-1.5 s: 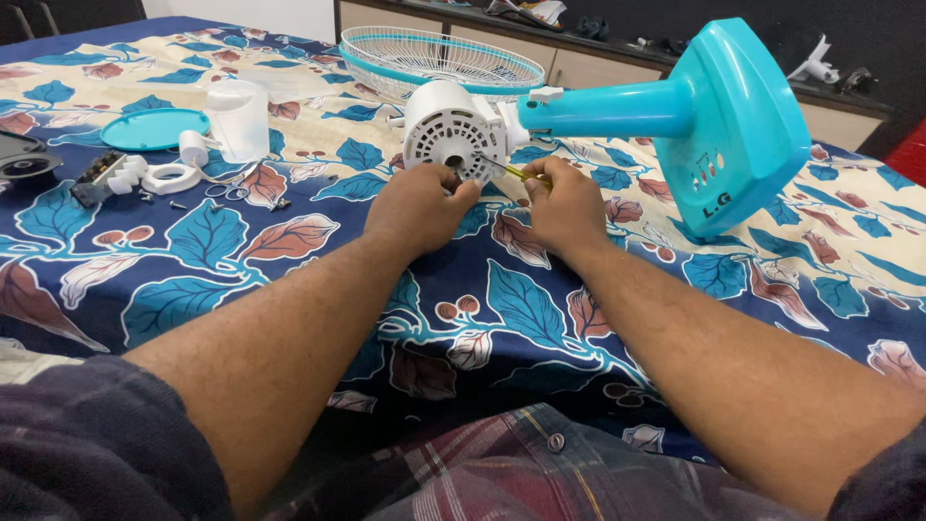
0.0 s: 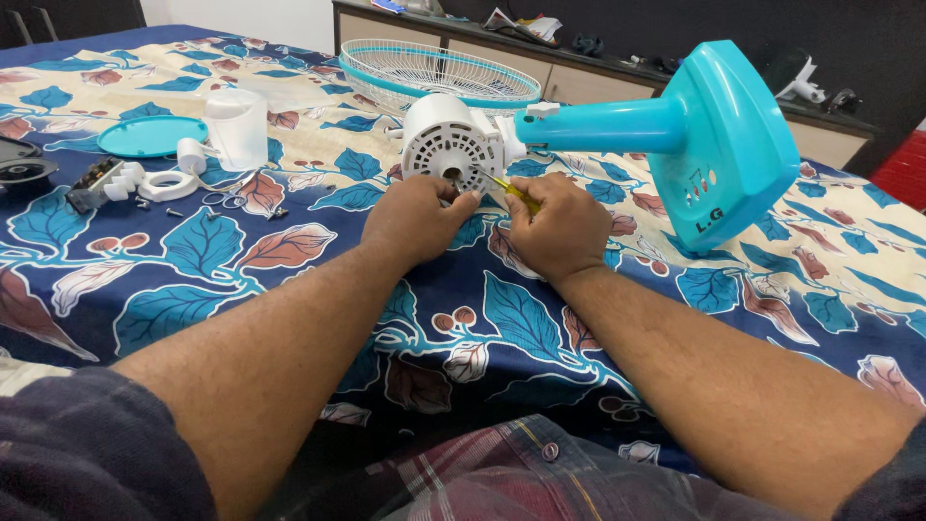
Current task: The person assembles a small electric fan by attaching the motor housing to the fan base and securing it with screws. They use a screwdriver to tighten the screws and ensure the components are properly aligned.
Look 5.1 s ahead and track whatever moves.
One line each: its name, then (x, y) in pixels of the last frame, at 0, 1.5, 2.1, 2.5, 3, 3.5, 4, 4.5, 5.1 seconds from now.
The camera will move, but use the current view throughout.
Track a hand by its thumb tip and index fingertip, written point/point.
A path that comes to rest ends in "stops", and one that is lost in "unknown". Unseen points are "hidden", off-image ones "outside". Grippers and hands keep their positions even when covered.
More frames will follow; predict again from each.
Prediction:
yellow screwdriver: (511, 190) (540, 164) (480, 236) (480, 241) (328, 208) (301, 222) (306, 220) (255, 185) (258, 193)
left hand: (477, 198)/(452, 203) (458, 159)/(449, 156) (257, 200)/(248, 195) (259, 198)/(248, 192) (230, 192)/(229, 178) (267, 198)/(249, 197) (271, 215)/(267, 203) (232, 181)/(214, 188) (246, 204)/(223, 200)
right hand: (509, 196)/(514, 183) (548, 169)/(547, 169) (474, 251)/(483, 236) (478, 255)/(485, 241) (343, 223)/(344, 205) (313, 180)/(315, 177) (350, 190)/(344, 187) (353, 192)/(352, 189) (383, 215)/(384, 210)

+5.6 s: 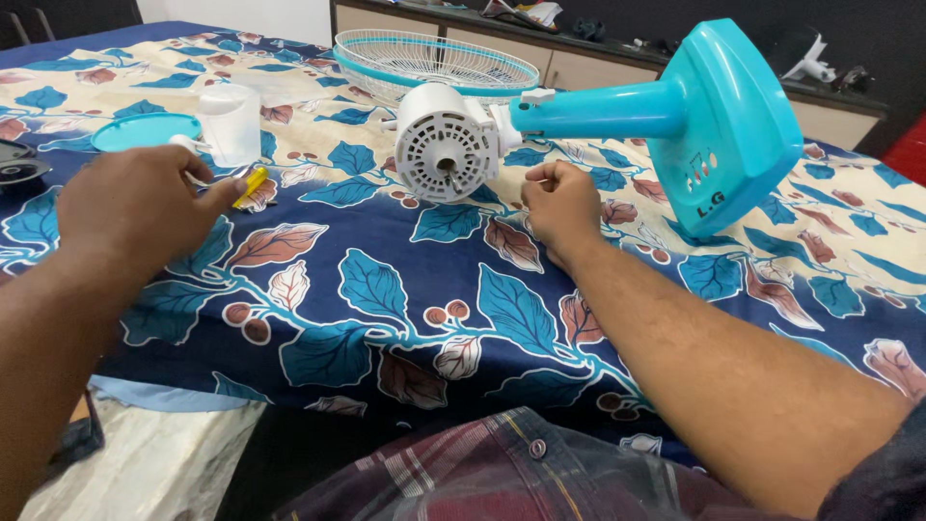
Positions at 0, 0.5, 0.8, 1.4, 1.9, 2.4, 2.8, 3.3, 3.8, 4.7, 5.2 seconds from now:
turquoise fan body with white motor housing: (605, 113) (605, 113) (611, 120) (598, 109) (580, 100) (584, 101) (588, 102) (588, 103) (612, 100) (590, 102) (597, 103)
left hand: (244, 195)/(205, 186) (455, 158)/(470, 176) (467, 178)/(477, 181) (468, 83)/(460, 75) (479, 54)/(473, 51) (457, 89)/(475, 98) (473, 86)/(482, 77) (477, 81)/(481, 80) (475, 75)/(484, 79) (486, 77)/(491, 76) (492, 77)/(494, 77)
right hand: (527, 185)/(529, 179) (519, 198)/(524, 189) (534, 183)/(532, 182) (484, 127)/(505, 40) (471, 106)/(475, 32) (461, 111)/(472, 37) (469, 101)/(474, 36) (480, 105)/(476, 37) (531, 13)/(521, 0) (473, 69)/(467, 57) (475, 74)/(481, 66)

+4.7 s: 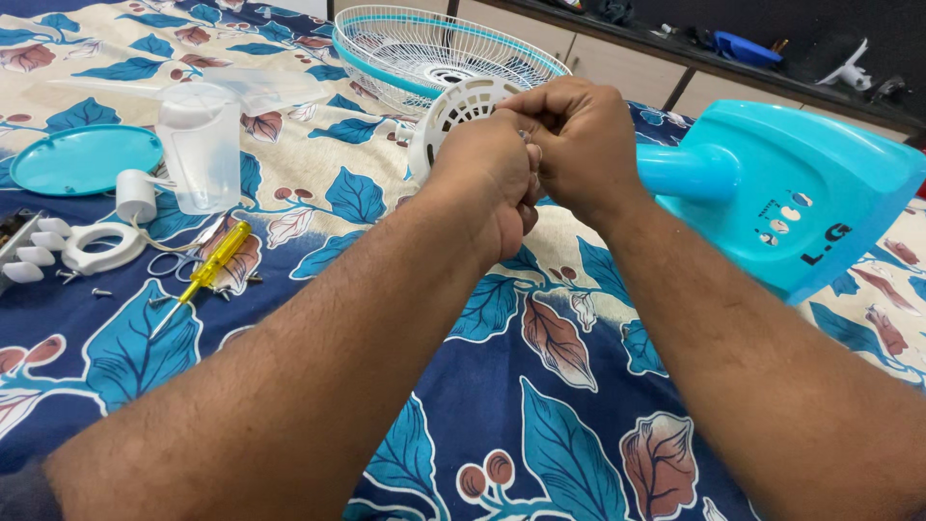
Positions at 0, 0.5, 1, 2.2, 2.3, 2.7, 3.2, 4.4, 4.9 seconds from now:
turquoise fan body with white motor housing: (654, 171) (662, 172) (661, 172) (722, 150) (723, 150) (723, 151) (725, 148) (661, 173) (706, 164)
left hand: (523, 132)/(533, 136) (531, 133)/(536, 137) (522, 131)/(536, 140) (523, 137)/(535, 149) (523, 136)/(534, 152) (524, 135)/(534, 156) (518, 130)/(537, 141) stops
right hand: (507, 120)/(501, 103) (508, 122)/(515, 112) (508, 118)/(503, 97) (522, 129)/(515, 116) (521, 130)/(517, 116) (520, 131)/(517, 121) (511, 133)/(503, 121) (512, 123)/(511, 113) (516, 125)/(508, 111)

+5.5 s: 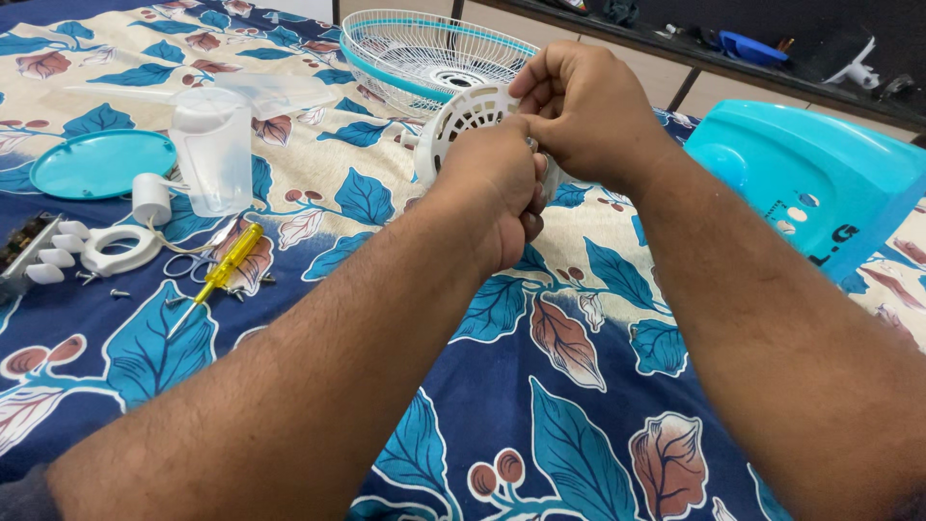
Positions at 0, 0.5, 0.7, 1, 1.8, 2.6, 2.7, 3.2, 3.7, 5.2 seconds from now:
turquoise fan body with white motor housing: (709, 162) (709, 166) (710, 164) (717, 162) (717, 164) (717, 171) (719, 171) (662, 171) (644, 184) (671, 207)
yellow screwdriver: (221, 272) (221, 272) (221, 272) (221, 272) (221, 272) (221, 272) (221, 272) (221, 272) (226, 239) (515, 282)
left hand: (527, 124)/(543, 145) (525, 128)/(537, 157) (523, 126)/(538, 155) (526, 126)/(541, 151) (522, 151)/(536, 181) (516, 164)/(528, 194) (517, 165)/(530, 195) (492, 185)/(516, 206) (512, 204)/(523, 232) (489, 234)/(488, 269)
right hand: (511, 127)/(519, 98) (512, 128)/(522, 99) (508, 130)/(521, 99) (512, 133)/(521, 92) (505, 146)/(504, 102) (508, 147)/(504, 107) (510, 139)/(507, 101) (346, 266)/(301, 209) (279, 321)/(176, 311) (509, 270)/(503, 249)

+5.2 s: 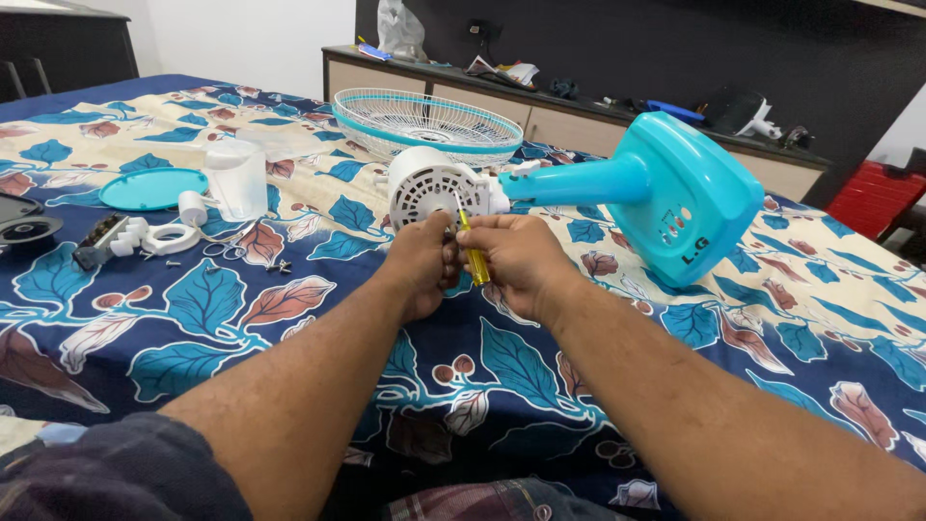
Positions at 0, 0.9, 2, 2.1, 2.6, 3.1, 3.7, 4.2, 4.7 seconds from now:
yellow screwdriver: (470, 246) (457, 210) (478, 214) (479, 214) (469, 224) (469, 224) (458, 211) (471, 238) (452, 226)
left hand: (450, 215)/(450, 239) (449, 216)/(451, 235) (451, 219)/(451, 237) (450, 218)/(452, 236) (452, 219)/(454, 239) (450, 221)/(455, 238) (460, 218)/(460, 244) (447, 235)/(457, 245) (452, 237)/(454, 247)
right hand: (463, 231)/(460, 222) (461, 216)/(457, 222) (463, 195)/(457, 205) (470, 196)/(460, 206) (460, 212)/(462, 223) (446, 206)/(452, 211) (463, 211)/(468, 207) (452, 224)/(448, 235) (448, 215)/(453, 230)

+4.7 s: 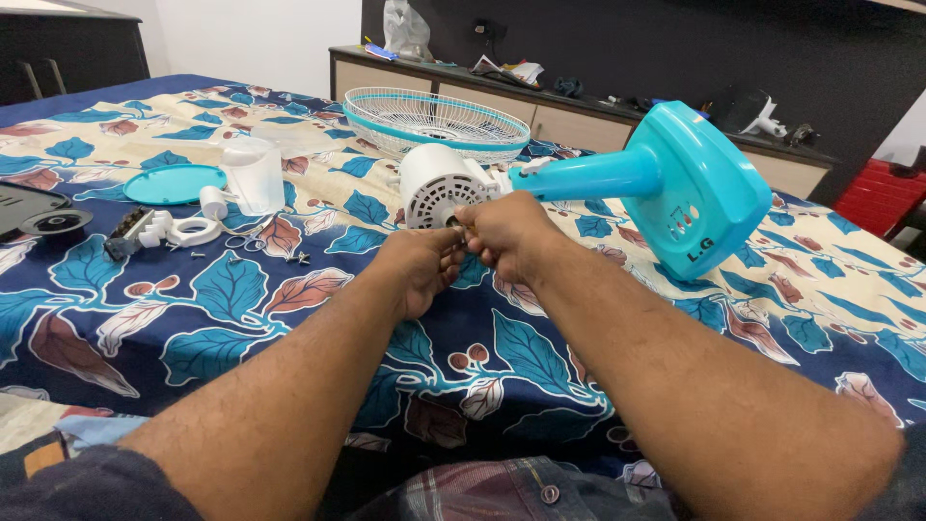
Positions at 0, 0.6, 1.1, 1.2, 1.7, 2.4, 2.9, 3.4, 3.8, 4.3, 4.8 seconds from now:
turquoise fan body with white motor housing: (582, 177) (589, 178) (580, 178) (580, 179) (573, 167) (573, 162) stops
yellow screwdriver: (462, 220) (480, 226) (475, 234) (465, 216) (481, 211) (503, 206) (512, 216) (502, 202) (506, 204) (503, 200) (512, 204)
left hand: (461, 231)/(464, 240) (508, 241)/(470, 221) (458, 204)/(406, 155) (424, 205)/(393, 171) (439, 244)/(435, 204) stops
right hand: (458, 209)/(462, 224) (469, 195)/(455, 211) (462, 221)/(454, 229) (466, 229)/(462, 239) (484, 218)/(500, 225) (509, 215)/(520, 218) (513, 201)/(510, 214) (510, 207)/(521, 219) (514, 204)/(528, 214) (507, 192)/(523, 202) (507, 206)/(515, 212)

